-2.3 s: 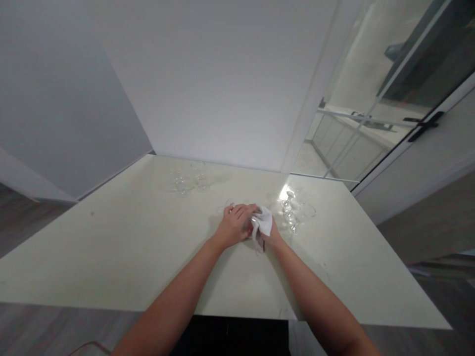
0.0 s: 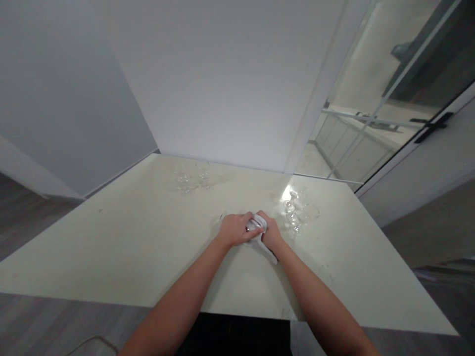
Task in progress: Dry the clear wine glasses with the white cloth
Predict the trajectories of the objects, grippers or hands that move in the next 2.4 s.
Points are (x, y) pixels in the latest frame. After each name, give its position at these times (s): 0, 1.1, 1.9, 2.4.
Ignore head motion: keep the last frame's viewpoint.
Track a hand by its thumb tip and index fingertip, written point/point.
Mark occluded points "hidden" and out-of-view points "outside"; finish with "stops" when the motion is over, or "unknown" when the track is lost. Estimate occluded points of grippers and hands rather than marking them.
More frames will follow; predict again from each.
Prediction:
white cloth: (259, 229) (267, 227) (246, 248) (246, 262)
clear wine glass: (249, 224) (250, 218) (261, 191) (277, 192)
left hand: (262, 231)/(251, 222) (262, 225)/(250, 206) (269, 187)/(262, 182) (289, 190)/(280, 184)
right hand: (253, 232)/(255, 225) (266, 210)/(256, 216) (248, 243)/(239, 240) (250, 252)/(240, 248)

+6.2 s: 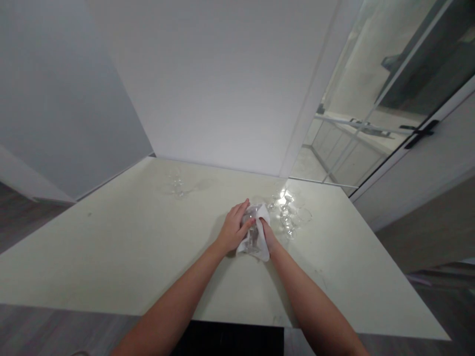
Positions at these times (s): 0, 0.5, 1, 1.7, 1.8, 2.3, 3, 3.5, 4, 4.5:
white cloth: (258, 235) (264, 234) (259, 231) (251, 226) (250, 231) (251, 229) (261, 220) (259, 228) (264, 214) (251, 219)
left hand: (254, 220)/(251, 200) (257, 226)/(254, 203) (243, 210)/(244, 220) (234, 206)/(236, 211) (231, 205)/(235, 206) (233, 205)/(236, 216) (245, 210)/(244, 221) (253, 226)/(251, 223) (246, 209)/(244, 213) (250, 214)/(247, 205)

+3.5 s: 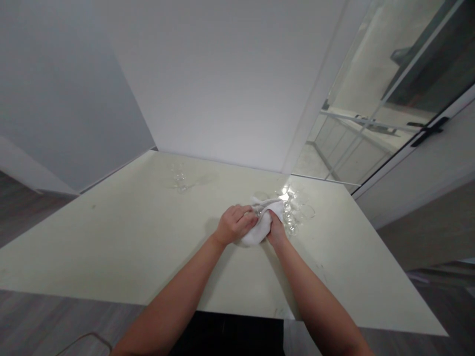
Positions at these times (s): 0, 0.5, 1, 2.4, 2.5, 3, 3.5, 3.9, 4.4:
white cloth: (261, 223) (267, 209) (253, 214) (247, 229) (247, 238) (246, 232) (249, 223) (254, 224) (258, 216)
clear wine glass: (259, 209) (253, 211) (245, 214) (246, 213) (246, 211) (242, 209) (236, 204) (245, 208) (239, 208)
left hand: (255, 221)/(253, 218) (249, 204)/(246, 208) (253, 209)/(249, 200) (251, 208)/(249, 200) (249, 207)/(250, 199) (241, 200)/(243, 197) (230, 196)/(227, 187) (251, 210)/(248, 195) (249, 208)/(240, 190)
right hand: (267, 210)/(267, 207) (259, 213)/(261, 207) (245, 226)/(251, 205) (249, 228)/(246, 217) (248, 230)/(244, 224) (249, 220)/(247, 218) (256, 210)/(253, 207) (252, 214)/(250, 209) (268, 207)/(256, 206)

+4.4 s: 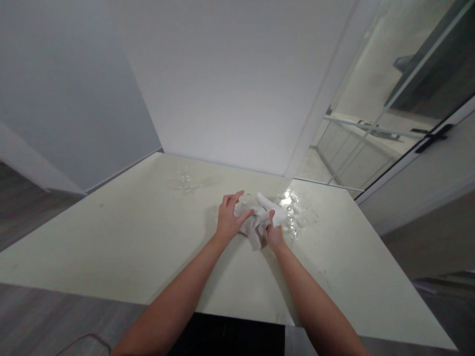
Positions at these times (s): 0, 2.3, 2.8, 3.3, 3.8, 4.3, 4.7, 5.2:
white cloth: (260, 220) hidden (256, 228) (250, 255) (246, 271) stops
clear wine glass: (242, 211) (239, 213) (239, 214) (234, 201) (260, 207) (267, 204) stops
left hand: (253, 211)/(243, 192) (251, 220)/(257, 203) (254, 222)/(258, 204) (244, 202)/(233, 192) (261, 222)/(254, 210) (266, 235)/(266, 218) (269, 239)/(274, 223) (269, 239)/(276, 222)

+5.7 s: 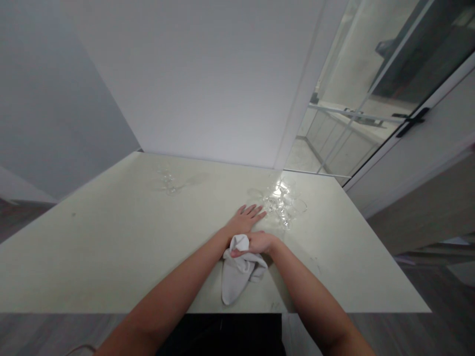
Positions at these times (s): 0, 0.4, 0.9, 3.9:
white cloth: (240, 269) (240, 269) (234, 243) hidden
clear wine glass: (166, 179) (166, 179) (166, 179) (234, 218)
left hand: (262, 233)/(267, 215) (262, 233)/(265, 213) (233, 195)/(235, 197) (240, 227)/(237, 212)
right hand: (231, 260)/(229, 254) (230, 259)/(228, 252) (256, 206)/(234, 223) unknown

